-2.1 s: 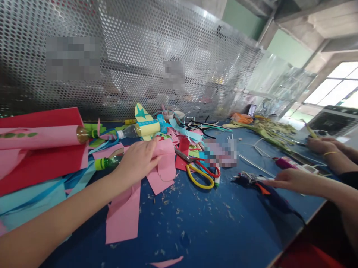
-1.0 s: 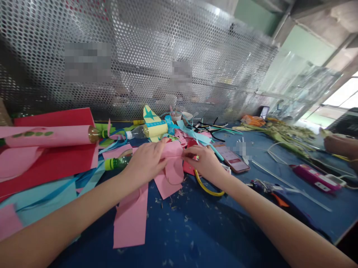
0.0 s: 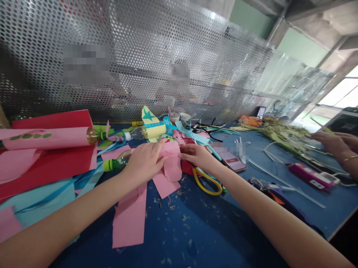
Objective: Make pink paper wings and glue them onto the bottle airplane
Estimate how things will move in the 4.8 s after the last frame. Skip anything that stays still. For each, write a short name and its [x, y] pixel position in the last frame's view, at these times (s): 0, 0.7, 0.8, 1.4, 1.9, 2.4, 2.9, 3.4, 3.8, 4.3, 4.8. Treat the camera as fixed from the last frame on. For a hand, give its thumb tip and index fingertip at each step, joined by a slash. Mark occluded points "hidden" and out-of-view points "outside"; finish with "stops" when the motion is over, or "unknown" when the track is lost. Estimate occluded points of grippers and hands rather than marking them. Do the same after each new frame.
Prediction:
left hand: [166, 157]/[166, 141] [164, 156]/[165, 140] [164, 156]/[165, 139] [158, 160]/[169, 139] [161, 157]/[169, 138] [168, 162]/[169, 139] [166, 149]/[163, 148] [165, 150]/[163, 153] [166, 149]/[164, 153] [164, 149]/[171, 141] [157, 169]/[165, 136]
right hand: [179, 156]/[178, 152] [178, 156]/[177, 154] [179, 156]/[177, 153] [183, 155]/[178, 152] [183, 156]/[182, 151] [181, 160]/[190, 158] [185, 154]/[185, 155] [179, 159]/[173, 159] [179, 159]/[174, 160] [193, 150]/[189, 152] [184, 155]/[182, 148]

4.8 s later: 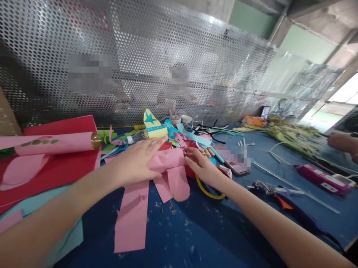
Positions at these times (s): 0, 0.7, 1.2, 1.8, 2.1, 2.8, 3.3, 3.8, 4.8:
pink-wrapped bottle airplane with green cap: [158, 160] [168, 150] [167, 149] [165, 148] [162, 146] [162, 144] [168, 153] [170, 156] [166, 141]
left hand: [159, 172]/[166, 140] [159, 162]/[165, 132] [155, 159]/[166, 134] [155, 167]/[160, 132] [153, 160]/[154, 130] [154, 152]/[154, 129] [162, 172]/[168, 132] [162, 175]/[167, 143] [173, 152]/[166, 145]
right hand: [185, 158]/[183, 151] [186, 162]/[192, 138] [185, 164]/[198, 132] [204, 142]/[189, 143] [191, 160]/[188, 136] [201, 145]/[188, 140] [180, 171]/[187, 139] [181, 168]/[182, 147] [174, 177]/[176, 156]

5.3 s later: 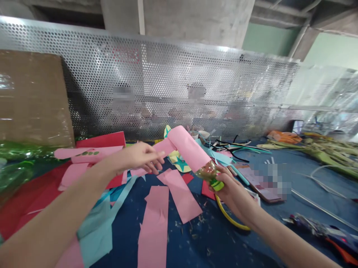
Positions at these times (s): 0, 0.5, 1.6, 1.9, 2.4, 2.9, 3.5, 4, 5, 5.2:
pink-wrapped bottle airplane with green cap: [191, 152] [170, 177] [165, 170] [165, 170] [165, 170] [165, 170] [169, 179] [163, 166] [162, 168] [160, 169]
pink paper strip: [182, 195] [182, 195] [182, 195] [185, 203] [184, 193] [183, 207] [186, 224] [184, 224] [183, 227] [192, 243]
left hand: [170, 153]/[162, 165] [155, 141]/[159, 163] [160, 157]/[161, 153] [190, 202]/[189, 196] [186, 235]/[190, 215] [179, 210]/[185, 197] [175, 196]/[187, 169] [169, 172]/[177, 160] [179, 182]/[179, 158] [198, 201]/[200, 203]
right hand: [214, 174]/[211, 164] [208, 176]/[203, 173] [193, 214]/[188, 218] [193, 216]/[189, 216] [196, 211]/[192, 221] [192, 232]/[187, 226] [197, 246]/[184, 246] [190, 252]/[180, 246] [189, 259]/[178, 247] [193, 247]/[181, 245]

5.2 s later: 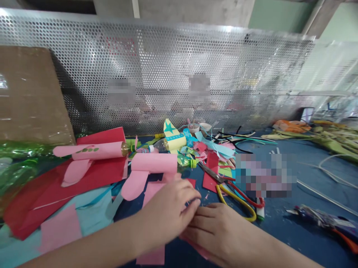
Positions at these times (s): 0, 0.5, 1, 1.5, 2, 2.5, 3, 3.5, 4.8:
pink paper strip: [189, 240] [219, 205] [178, 220] [190, 200] [190, 209] [191, 211] [192, 214] [190, 211] [192, 202]
left hand: [197, 196]/[199, 197] [186, 190]/[191, 210] [185, 189]/[184, 195] [182, 187]/[186, 192] [180, 184]/[193, 187] [195, 205]/[200, 196] [188, 204]/[189, 187] [188, 199]/[189, 187] [189, 196]/[174, 211]
right hand: [191, 241]/[180, 238] [223, 220]/[223, 219] unknown

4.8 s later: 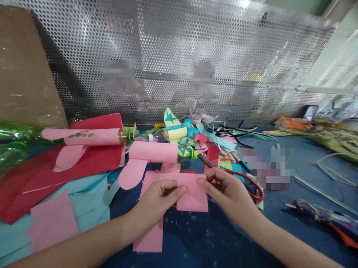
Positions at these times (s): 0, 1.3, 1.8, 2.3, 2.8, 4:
pink paper strip: [192, 193] [196, 188] [194, 184] [193, 186] stops
left hand: [190, 187]/[173, 201] [195, 204]/[192, 185] [196, 195]/[192, 196] [193, 195]/[192, 196] [194, 196]/[194, 195] [198, 195]/[189, 204]
right hand: [199, 180]/[205, 188] [202, 175]/[205, 182] [196, 181]/[198, 181] [196, 180]/[196, 182] [197, 178]/[193, 185] [200, 175]/[203, 191]

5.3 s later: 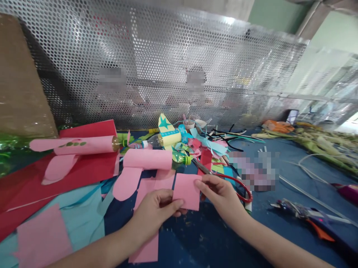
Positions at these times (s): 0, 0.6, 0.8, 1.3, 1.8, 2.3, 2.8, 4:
pink paper strip: [187, 192] [188, 192] [187, 193] [187, 193] [186, 194] [188, 192] [182, 185] [180, 177]
left hand: [188, 202]/[186, 208] [190, 208]/[190, 201] [190, 212]/[191, 212] [188, 210]/[190, 206] [187, 207]/[188, 210] [189, 201]/[190, 202] [181, 187]/[175, 195] [174, 184]/[168, 179]
right hand: [195, 182]/[198, 191] [195, 182]/[197, 192] [195, 181]/[195, 191] [193, 184]/[196, 193] [195, 183]/[195, 190] [196, 181]/[196, 189] [201, 179]/[198, 183] [194, 188]/[190, 186]

